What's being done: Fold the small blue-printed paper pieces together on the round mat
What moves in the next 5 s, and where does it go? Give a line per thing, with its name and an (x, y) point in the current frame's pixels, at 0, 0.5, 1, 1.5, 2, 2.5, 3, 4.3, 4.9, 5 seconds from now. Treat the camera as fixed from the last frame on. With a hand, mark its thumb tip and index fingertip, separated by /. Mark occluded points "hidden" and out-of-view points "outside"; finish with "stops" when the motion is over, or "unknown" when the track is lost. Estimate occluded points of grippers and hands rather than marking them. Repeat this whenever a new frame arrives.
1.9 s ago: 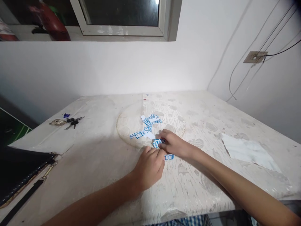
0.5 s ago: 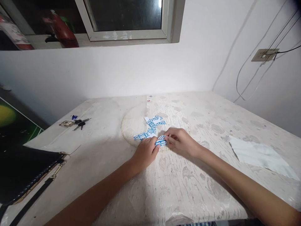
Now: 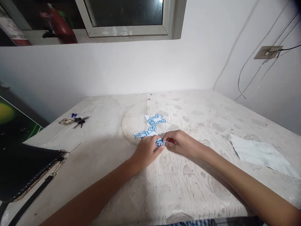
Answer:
blue-printed paper piece: hidden hidden hidden hidden (156, 119) (160, 121) (163, 139) hidden hidden hidden
left hand: (162, 146)/(160, 143) (159, 142)/(161, 141) (160, 142)/(160, 143) (159, 142)/(158, 147) (157, 142)/(158, 145) (156, 142)/(158, 143) (155, 144)/(157, 145) (157, 142)/(158, 142) stops
right hand: (169, 143)/(165, 144) (167, 142)/(163, 140) (168, 143)/(160, 135) (166, 140)/(159, 133) (157, 122)/(155, 122) (164, 120)/(159, 120) (166, 141)/(167, 143) (159, 122)/(160, 123) (168, 141)/(169, 141) (166, 142)/(167, 143)

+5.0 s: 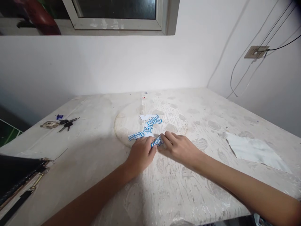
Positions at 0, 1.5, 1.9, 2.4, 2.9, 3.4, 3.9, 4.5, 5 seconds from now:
left hand: (154, 146)/(153, 148) (154, 142)/(155, 140) (155, 144)/(156, 141) stops

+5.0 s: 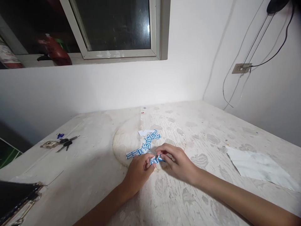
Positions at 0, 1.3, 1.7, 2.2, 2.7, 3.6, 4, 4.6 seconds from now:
left hand: (153, 164)/(154, 161) (154, 161)/(155, 161) (152, 158)/(155, 162) (153, 157)/(152, 167) (156, 162)/(155, 165) (156, 161)/(155, 164) (156, 161)/(156, 162) (158, 152)/(163, 152)
right hand: (163, 156)/(156, 155) (164, 160)/(156, 160) (164, 161)/(159, 159) (163, 163)/(154, 161) (162, 159)/(154, 145) (175, 142)/(176, 146) (175, 146)/(173, 146) (172, 138)/(167, 124)

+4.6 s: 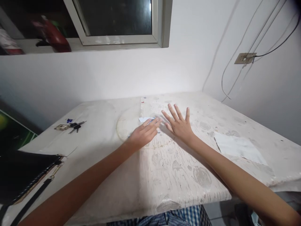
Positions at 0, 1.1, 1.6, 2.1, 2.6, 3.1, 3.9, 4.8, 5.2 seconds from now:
stack of blue-printed paper pieces: hidden (126, 123) (124, 122) (125, 123) (121, 122) (121, 121) (147, 140) (147, 141) (150, 141)
blue-printed paper piece: (134, 136) (134, 136) (134, 136) (134, 136) (134, 137) (132, 140) (158, 144) (154, 140) (157, 146)
left hand: (154, 134)/(158, 134) (126, 124)/(129, 130) (124, 122)/(127, 128) (126, 123)/(129, 129) (123, 122)/(125, 126) (123, 121)/(124, 125) (148, 142)/(146, 146) (148, 144)/(147, 147) (147, 144)/(149, 143)
right hand: (166, 123)/(162, 111) (140, 125)/(141, 117) (148, 133)/(144, 130) (150, 129)/(140, 129) (135, 140)/(131, 135) (134, 141)/(129, 140) (157, 140)/(156, 146) (155, 137)/(150, 134) (155, 141)/(152, 137)

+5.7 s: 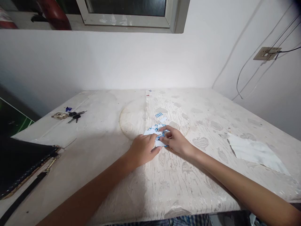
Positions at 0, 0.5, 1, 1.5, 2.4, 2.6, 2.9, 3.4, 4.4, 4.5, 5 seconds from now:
blue-printed paper piece: (162, 143) (168, 143) (167, 134) hidden hidden hidden hidden hidden hidden hidden hidden
left hand: (159, 147)/(156, 143) (158, 140)/(155, 142) (156, 139)/(153, 142) (156, 142)/(152, 144) (155, 139)/(155, 139) (155, 140)/(155, 139) (160, 137)/(154, 142) (155, 137)/(156, 137) stops
right hand: (160, 137)/(159, 132) (164, 133)/(160, 133) (168, 132)/(162, 129) (163, 136)/(153, 136) (167, 137)/(161, 129) (168, 136)/(160, 129) (167, 137)/(158, 131) (167, 137)/(157, 135) (163, 137)/(162, 134) (163, 138)/(162, 136) (164, 138)/(162, 137)

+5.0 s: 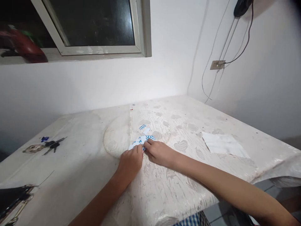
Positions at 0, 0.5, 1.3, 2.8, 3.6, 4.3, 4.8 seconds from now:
blue-printed paper piece: hidden hidden hidden (157, 141) (146, 148) hidden hidden
blue-printed paper piece: hidden hidden hidden (151, 141) (154, 141) (158, 141) (150, 143)
left hand: (141, 151)/(140, 153) (142, 151)/(141, 153) (143, 152)/(141, 153) (142, 152)/(141, 154) (136, 157)/(140, 152) (140, 154)/(141, 152) (140, 153)/(140, 152)
right hand: (147, 152)/(145, 151) (150, 149)/(145, 149) (153, 145)/(146, 143) (153, 134)/(152, 133) (147, 149)/(142, 148) (160, 143)/(157, 142) (153, 143)/(147, 146)

